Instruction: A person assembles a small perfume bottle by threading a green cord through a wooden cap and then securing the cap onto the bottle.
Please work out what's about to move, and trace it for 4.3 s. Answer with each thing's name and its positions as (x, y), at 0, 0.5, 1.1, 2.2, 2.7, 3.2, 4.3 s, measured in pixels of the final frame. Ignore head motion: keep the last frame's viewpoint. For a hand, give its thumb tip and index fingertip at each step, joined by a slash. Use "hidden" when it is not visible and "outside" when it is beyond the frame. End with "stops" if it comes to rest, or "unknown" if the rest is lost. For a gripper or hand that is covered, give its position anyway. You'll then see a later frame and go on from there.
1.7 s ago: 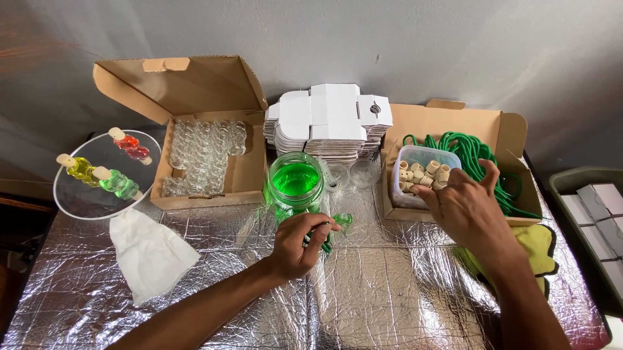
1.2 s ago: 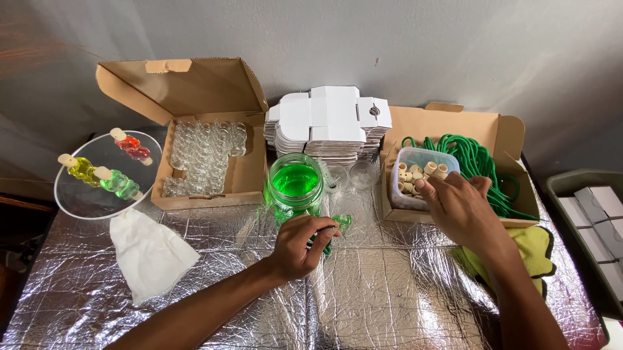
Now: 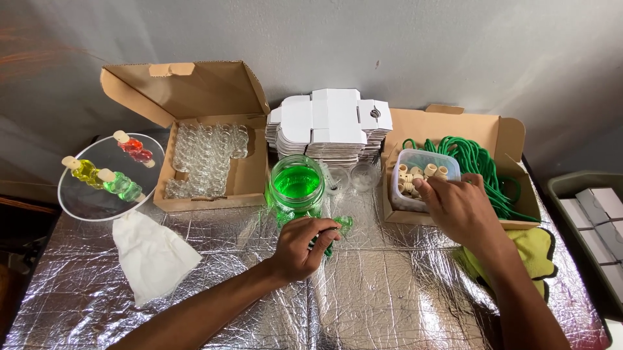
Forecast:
green cord: (324, 248) (325, 248) (325, 249) (351, 234) (354, 231) stops
right hand: (415, 181)/(434, 207) (415, 183)/(428, 203) (414, 183)/(425, 200) (361, 236)/(364, 246) (357, 239)/(362, 251) (377, 233)/(368, 237) (361, 240)/(358, 220)

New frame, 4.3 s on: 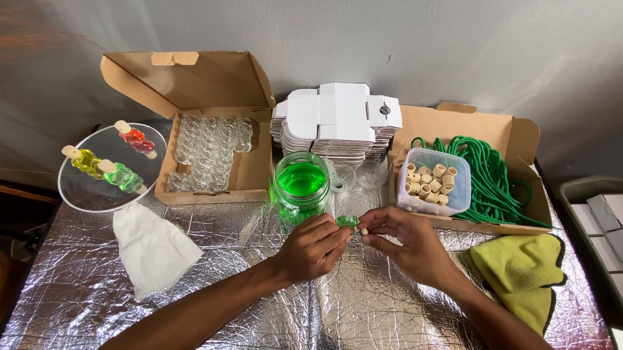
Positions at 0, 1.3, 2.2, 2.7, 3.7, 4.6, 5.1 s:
green cord: (354, 228) (351, 230) (341, 240) (342, 236) (375, 223) (371, 251) (363, 233)
small wooden bead: (364, 231) (352, 232) (349, 235) (347, 231) (348, 238) (356, 247) (357, 231)
left hand: (347, 235)/(353, 233) (342, 232)/(347, 224) (350, 240)/(351, 231) (349, 238)/(350, 228) (350, 241)/(352, 235) (353, 257)/(358, 239) (350, 253)/(350, 232)
right hand: (365, 242)/(362, 222) (358, 238)/(352, 227) (359, 240)/(360, 236) (370, 234)/(361, 223) (427, 207)/(419, 221) (367, 257)/(370, 246) (362, 229)/(357, 228)

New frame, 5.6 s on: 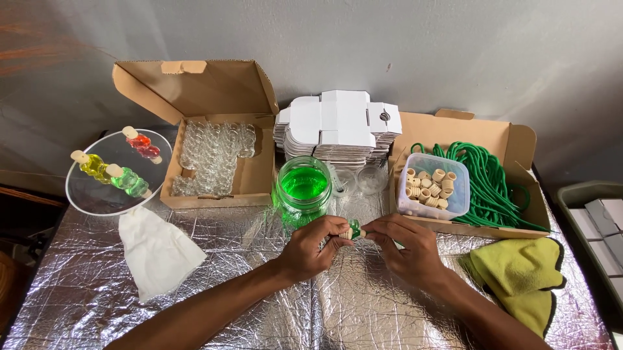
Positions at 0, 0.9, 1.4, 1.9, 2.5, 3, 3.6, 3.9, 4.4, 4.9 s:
green cord: (357, 231) (378, 229) (382, 230) (363, 230) (377, 230) (383, 242) (380, 238) (384, 236) (387, 225) (386, 227)
ribbed wooden cap: (346, 232) (345, 233) (346, 234) (343, 230) (345, 233) (346, 237) (351, 234) (361, 227) (369, 219) (366, 224)
small wooden bead: (363, 232) (361, 228) hidden hidden (360, 232) (356, 238) (360, 233) (371, 228) (380, 218) (376, 221)
left hand: (347, 240)/(342, 235) (348, 245)/(340, 234) (343, 241)/(340, 238) (340, 237)/(339, 233) (343, 240)/(339, 236) (345, 245)/(342, 235) (347, 241)/(348, 228) (358, 251)/(352, 220) (345, 237)/(354, 218) (348, 238)/(349, 211)
right hand: (368, 229)/(365, 233) (370, 234)/(362, 226) (373, 234)/(372, 233) (373, 233)/(370, 233) (363, 237)/(360, 231) (361, 244)/(357, 235) (355, 243)/(351, 230) (360, 236)/(357, 222) (370, 227)/(365, 212) (370, 231)/(362, 215)

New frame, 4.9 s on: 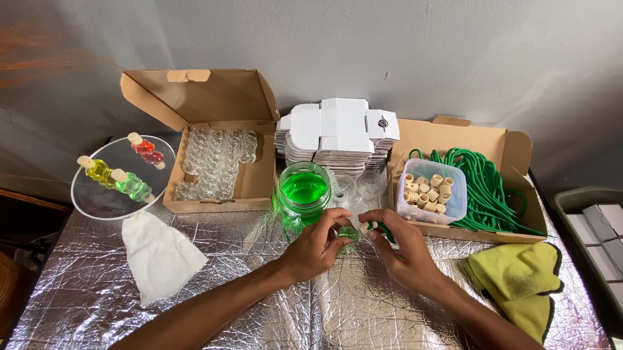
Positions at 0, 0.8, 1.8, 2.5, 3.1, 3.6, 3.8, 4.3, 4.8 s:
green cord: (385, 230) (383, 236) (385, 238) (387, 241) (386, 238) (384, 236) (385, 238) (386, 240) (386, 245)
small wooden bead: (375, 225) hidden (370, 233) (371, 235) (374, 234) hidden hidden hidden (374, 239)
left hand: (348, 241)/(348, 215) (344, 236)/(349, 212) (344, 238)/(346, 215) (349, 245)/(342, 217) (351, 250)/(342, 228) stops
right hand: (369, 235)/(361, 219) (366, 242)/(357, 230) (359, 243)/(356, 229) (362, 245)/(358, 228) (361, 242)/(358, 233) (364, 245)/(361, 233) (364, 246)/(360, 232) (364, 241)/(362, 241) (362, 250)/(364, 209)

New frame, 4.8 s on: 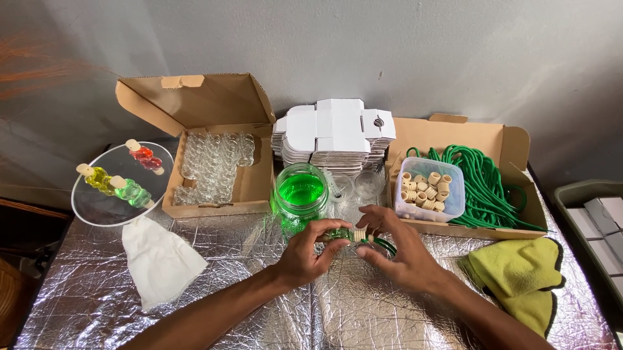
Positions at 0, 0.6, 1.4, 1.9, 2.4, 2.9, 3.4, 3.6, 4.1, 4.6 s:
small glass bottle of green perfume: (340, 234) (348, 237) (350, 237) (354, 237) (353, 235) (355, 237) (353, 240) (354, 240) (351, 242) (348, 249)
ribbed wooden cap: (359, 234) (367, 235) (367, 234) (371, 234) (370, 234) (372, 234) (369, 238) (369, 237) (366, 239) (361, 246)
small wooden bead: (371, 238) (380, 235) (381, 234) (383, 234) (382, 234) (385, 235) (382, 240) (381, 239) (378, 240) (374, 246)
left hand: (345, 245)/(338, 224) (352, 251)/(351, 218) (352, 252)/(359, 233) (345, 241)/(358, 234) (352, 252)/(357, 225) (357, 261)/(349, 218) (345, 246)/(358, 234) (350, 254)/(353, 232) (353, 260)/(348, 230) (354, 264)/(352, 237)
right hand: (359, 250)/(361, 209) (364, 245)/(363, 228) (366, 244)/(367, 229) (368, 241)/(367, 229) (368, 243)/(369, 230) (371, 241)/(370, 231) (368, 247)/(369, 234) (367, 247)/(369, 236) (365, 245)/(364, 238) (359, 248)/(364, 255)

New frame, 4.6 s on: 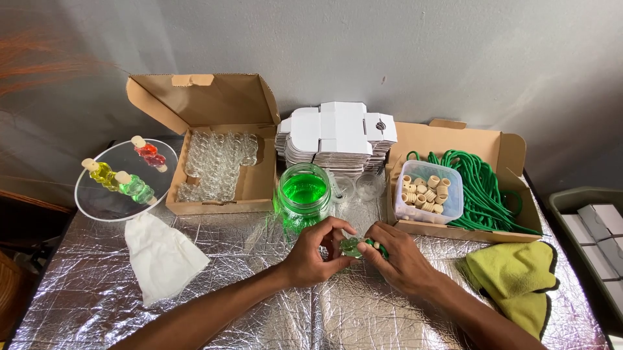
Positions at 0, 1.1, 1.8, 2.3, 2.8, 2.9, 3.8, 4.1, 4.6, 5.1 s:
small glass bottle of green perfume: (350, 247) (352, 250) (355, 239) (356, 235) stops
green cord: (380, 248) (379, 235) (373, 220) (373, 215) (375, 210) (375, 209) (364, 223) (362, 224) (361, 239) (367, 214)
ribbed wooden cap: (363, 245) (360, 247) (358, 232) (359, 227) (362, 224) (362, 224) hidden hidden hidden (360, 228)
left hand: (356, 262)/(354, 235) (364, 265)/(350, 250) (359, 253)/(351, 243) (360, 252)/(355, 222) (361, 252)/(354, 218) (361, 252)/(354, 218) (355, 255)/(354, 223) (350, 259)/(366, 231) (352, 253)/(355, 215) (357, 256)/(363, 240)
right hand: (361, 246)/(366, 254) (391, 226)/(390, 245) (387, 226)/(369, 227) (387, 223)/(369, 221) (386, 218)/(368, 214) (387, 218)/(369, 213) (371, 236)/(371, 235) (365, 242)/(371, 245) (365, 268)/(365, 268) (380, 226)/(370, 212)

